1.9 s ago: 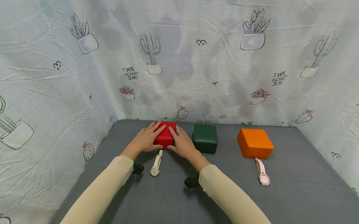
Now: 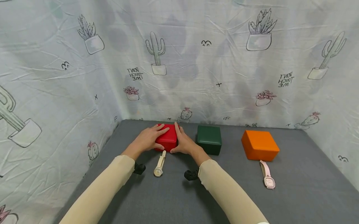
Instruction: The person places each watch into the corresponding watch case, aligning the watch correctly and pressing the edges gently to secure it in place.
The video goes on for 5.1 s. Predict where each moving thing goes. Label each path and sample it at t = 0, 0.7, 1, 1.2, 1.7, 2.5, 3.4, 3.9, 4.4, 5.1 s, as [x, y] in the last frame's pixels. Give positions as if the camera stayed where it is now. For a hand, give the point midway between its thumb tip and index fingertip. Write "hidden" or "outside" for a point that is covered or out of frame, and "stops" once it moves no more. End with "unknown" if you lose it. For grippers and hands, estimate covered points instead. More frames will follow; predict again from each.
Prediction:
left hand: [164, 139] [164, 137] [163, 138] [163, 139] [163, 140] [164, 138] [164, 129] [168, 126] [168, 126] unknown

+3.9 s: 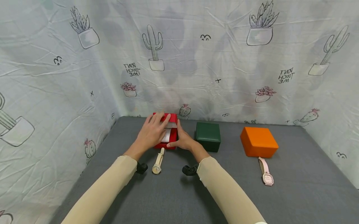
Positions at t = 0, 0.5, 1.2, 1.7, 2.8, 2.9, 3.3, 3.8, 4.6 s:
white watch cushion: [165, 136] [165, 136] [165, 136] [165, 136] [165, 136] [165, 136] [165, 135] [161, 136] [157, 139]

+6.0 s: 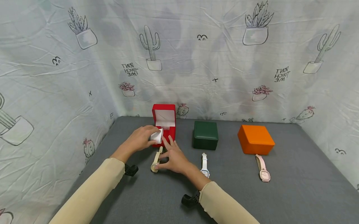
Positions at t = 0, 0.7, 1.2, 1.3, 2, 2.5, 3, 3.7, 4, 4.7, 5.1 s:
white watch cushion: [156, 136] [157, 136] [158, 135] [160, 134] [168, 133] [171, 131] [172, 130] [175, 132] stops
cream watch with round gold face: [155, 164] [159, 161] [164, 154] [165, 152] [178, 142] [178, 139] [180, 136] [182, 134] stops
left hand: [156, 138] [156, 138] [159, 137] [160, 137] [169, 136] [171, 134] [172, 132] [175, 134] stops
right hand: [153, 164] [156, 164] [162, 155] [164, 152] [177, 142] [176, 139] [179, 135] [180, 131] [181, 129] stops

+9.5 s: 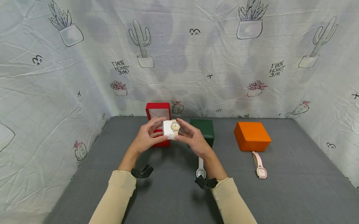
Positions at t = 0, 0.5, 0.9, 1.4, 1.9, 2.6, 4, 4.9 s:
left hand: [164, 128] [165, 129] [165, 129] [164, 127] [168, 129] [169, 135] stops

